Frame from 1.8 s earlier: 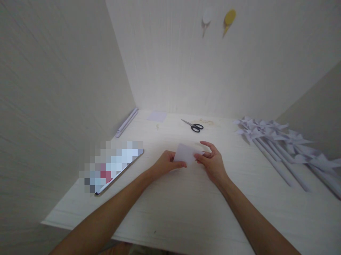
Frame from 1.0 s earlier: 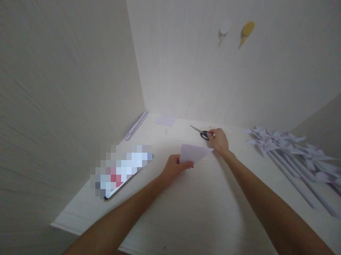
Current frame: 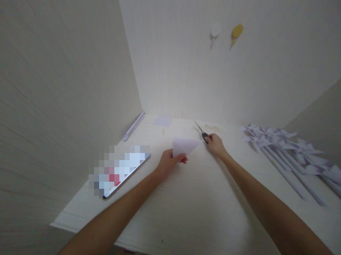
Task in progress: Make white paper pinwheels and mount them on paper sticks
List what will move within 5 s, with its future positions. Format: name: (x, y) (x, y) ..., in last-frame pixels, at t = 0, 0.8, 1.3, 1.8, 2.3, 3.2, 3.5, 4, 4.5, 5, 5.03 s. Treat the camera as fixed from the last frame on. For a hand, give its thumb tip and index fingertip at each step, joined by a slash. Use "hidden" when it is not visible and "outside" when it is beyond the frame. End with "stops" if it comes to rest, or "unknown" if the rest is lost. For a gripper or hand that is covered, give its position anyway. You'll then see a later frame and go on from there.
white paper square: (184, 147) (197, 132) (198, 133) (198, 134) (198, 134) (199, 134) (198, 133) (197, 132) (192, 131) (191, 142) (191, 143)
black-handled scissors: (204, 134) (207, 169) (205, 170) (205, 170) (205, 171) (206, 170) (206, 170) (207, 169) (211, 165) (214, 139) (213, 139)
left hand: (186, 154)/(185, 157) (196, 140)/(199, 139) (198, 143)/(201, 141) (198, 144)/(201, 141) (198, 143)/(202, 141) (200, 143)/(201, 140) (200, 142)/(201, 140) (199, 140)/(201, 139) (194, 139)/(194, 138) (192, 149)/(192, 150) (192, 149)/(193, 150)
right hand: (206, 137)/(205, 139) (200, 172)/(208, 183) (198, 175)/(208, 184) (198, 177)/(209, 184) (198, 176)/(208, 185) (199, 175)/(209, 185) (199, 175)/(209, 184) (201, 174)/(209, 185) (204, 167)/(207, 179) (216, 144)/(217, 148) (215, 143)/(216, 147)

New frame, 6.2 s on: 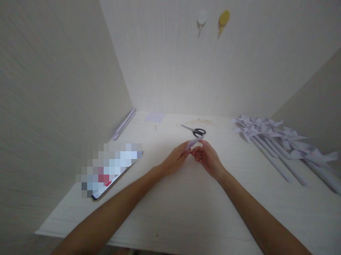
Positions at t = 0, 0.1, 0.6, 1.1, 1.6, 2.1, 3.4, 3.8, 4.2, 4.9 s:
white paper square: (193, 144) (197, 149) (197, 154) (192, 154) (190, 152) (189, 153) (190, 152) (193, 140) (188, 136) (175, 138)
left hand: (192, 151)/(197, 148) (196, 157)/(201, 146) (192, 151)/(195, 151) (188, 148)/(190, 154) (187, 148)/(190, 152) (190, 154)/(190, 152) (189, 151)/(188, 152) (178, 138)/(185, 143) (187, 145)/(184, 148) (182, 142)/(180, 149)
right hand: (203, 142)/(196, 142) (202, 144)/(196, 143) (199, 154)/(196, 146) (199, 149)/(196, 149) (198, 148)/(195, 147) (196, 148)/(193, 149) (200, 146)/(202, 149) (204, 143)/(205, 146) (193, 148)/(194, 153) (190, 149)/(189, 152)

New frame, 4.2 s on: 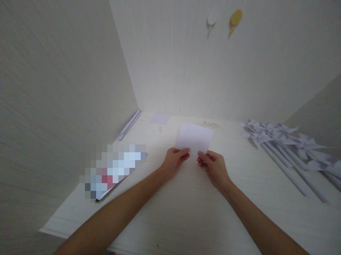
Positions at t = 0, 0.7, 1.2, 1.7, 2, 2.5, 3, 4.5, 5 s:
white paper square: (194, 140) (180, 141) (179, 139) (179, 139) (180, 141) (181, 138) (189, 141) (190, 113) (195, 118)
black-handled scissors: (201, 135) (201, 135) (201, 135) (200, 135) (201, 135) (201, 137) (215, 152) (200, 163) (198, 165)
left hand: (192, 149)/(189, 152) (187, 146)/(185, 153) (186, 145)/(184, 153) (187, 146)/(183, 155) (188, 150)/(179, 160) (186, 146)/(184, 147) (192, 150)/(192, 155) (187, 113)/(185, 118) (191, 117)/(190, 124)
right hand: (199, 153)/(199, 158) (195, 154)/(194, 156) (193, 155)/(192, 154) (206, 138)/(206, 136) (203, 136)/(204, 134) (204, 137)/(204, 137) (200, 154)/(201, 157) (192, 166)/(193, 174) (190, 166)/(193, 176)

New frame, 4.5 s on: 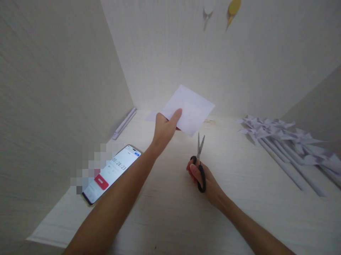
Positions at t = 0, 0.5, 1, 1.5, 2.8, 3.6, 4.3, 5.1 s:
white paper square: (187, 110) (192, 115) (195, 116) (196, 116) (197, 117) stops
left hand: (183, 109)/(182, 115) (188, 114)/(187, 121) (191, 117)/(191, 124) (191, 117)/(191, 125) (193, 118)/(192, 127) stops

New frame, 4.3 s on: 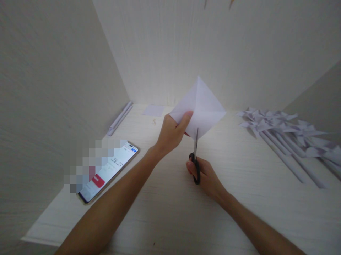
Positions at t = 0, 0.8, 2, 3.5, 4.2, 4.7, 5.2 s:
white paper square: (198, 109) (198, 110) hidden (203, 121) (203, 122) (203, 121) hidden

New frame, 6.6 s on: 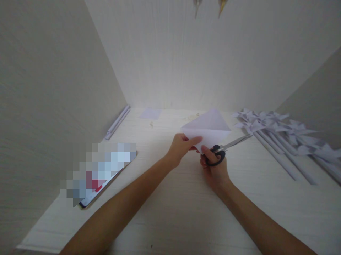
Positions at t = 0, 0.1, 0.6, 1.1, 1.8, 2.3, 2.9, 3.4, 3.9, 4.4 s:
white paper square: (206, 130) (206, 128) (191, 108) (193, 111) stops
black-handled scissors: (221, 149) (220, 149) (198, 156) (195, 157) stops
left hand: (203, 137)/(202, 140) (202, 134)/(200, 138) (190, 117)/(189, 118) (192, 120)/(191, 123) stops
right hand: (203, 146)/(206, 153) (203, 146)/(203, 153) (188, 155)/(191, 171) (185, 156)/(190, 171) (184, 157)/(190, 171) (184, 157)/(190, 171) (185, 157)/(190, 172) (184, 156)/(191, 173) (184, 156)/(190, 175) (184, 156)/(190, 176)

